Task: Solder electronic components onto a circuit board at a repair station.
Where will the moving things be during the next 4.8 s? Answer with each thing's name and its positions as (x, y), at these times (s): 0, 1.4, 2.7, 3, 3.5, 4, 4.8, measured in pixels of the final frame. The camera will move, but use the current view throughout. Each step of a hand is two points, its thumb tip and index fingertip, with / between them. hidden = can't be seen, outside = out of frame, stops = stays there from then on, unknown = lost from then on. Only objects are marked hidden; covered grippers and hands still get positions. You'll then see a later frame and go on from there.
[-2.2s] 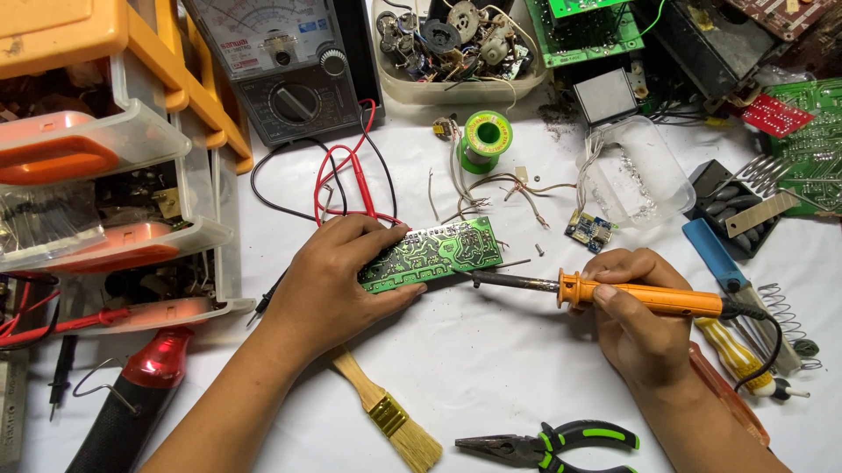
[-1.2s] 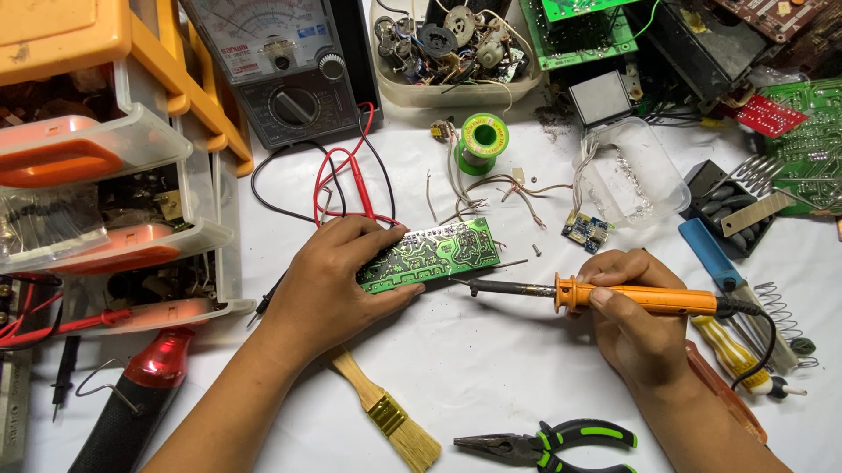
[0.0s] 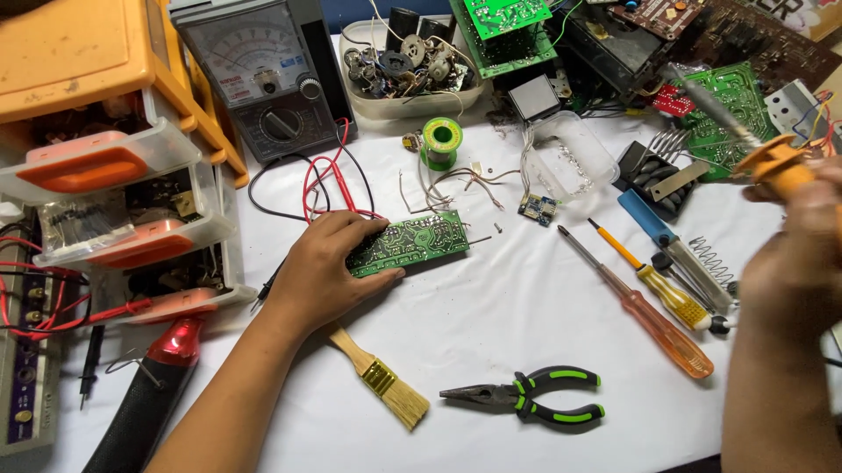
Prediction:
orange soldering iron: (783, 171) (669, 186) (560, 277) (560, 277) (555, 275) (583, 261) (563, 259)
narrow green circuit board: (408, 243) (407, 243) (413, 256) stops
left hand: (398, 271)/(384, 224) (400, 272)/(385, 224) (406, 282)/(397, 234) stops
right hand: (816, 191)/(814, 168) (668, 171)/(676, 180) (570, 276)/(567, 271) (570, 278)/(570, 270) (566, 277)/(565, 269) (600, 263)/(598, 256) (576, 259)/(578, 257)

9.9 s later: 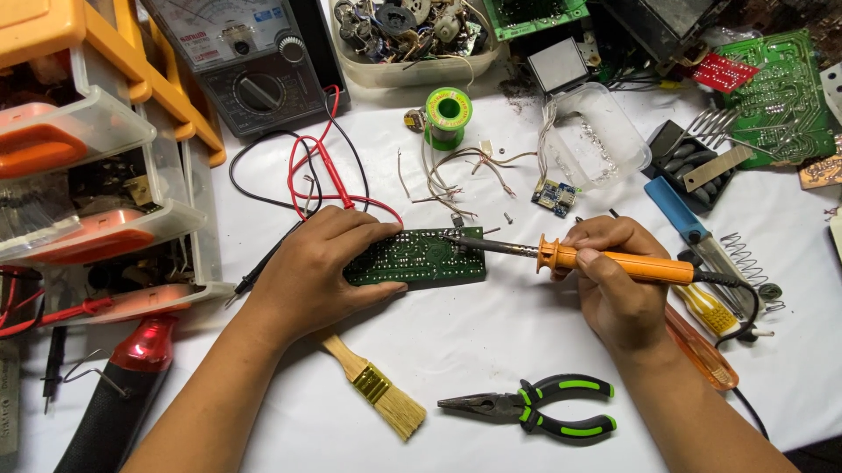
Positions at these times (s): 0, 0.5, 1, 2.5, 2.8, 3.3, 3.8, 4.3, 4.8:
right hand: (583, 257)/(588, 253) (583, 258)/(589, 255) (583, 259)/(589, 256) (590, 263)/(596, 258) (593, 263)/(601, 257) (597, 263)/(603, 256) (598, 260)/(606, 255) (596, 259)/(603, 254) (591, 263)/(595, 256)

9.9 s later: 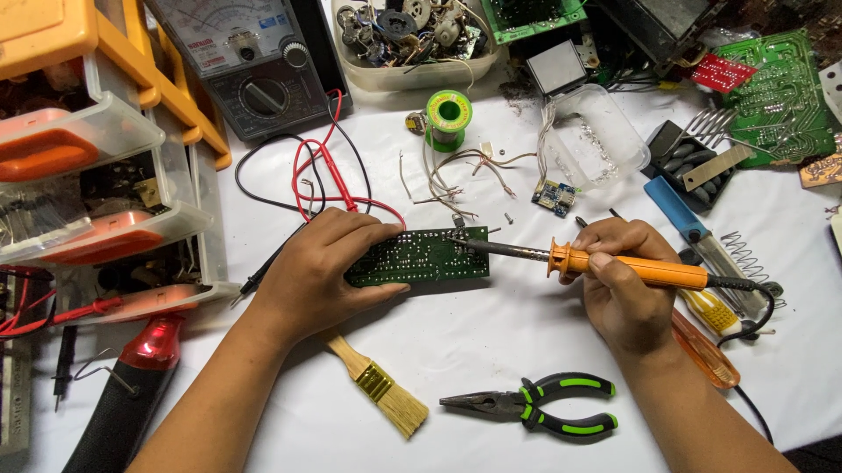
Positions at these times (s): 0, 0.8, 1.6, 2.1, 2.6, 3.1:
orange soldering iron: (584, 263) (585, 260) (581, 265) (604, 251) (627, 233) (626, 231)
narrow green circuit board: (417, 256) (416, 256) (416, 256) (418, 259) (422, 277) (422, 277)
left hand: (407, 286)/(399, 229) (407, 286)/(399, 229) (400, 285)/(401, 229) (404, 287)/(400, 232) (419, 298)/(423, 247) outside
right hand: (601, 261)/(601, 257) (600, 258)/(601, 253) (591, 264)/(599, 259) (619, 251)/(627, 246) (648, 229)/(649, 228) (647, 229)/(644, 224)

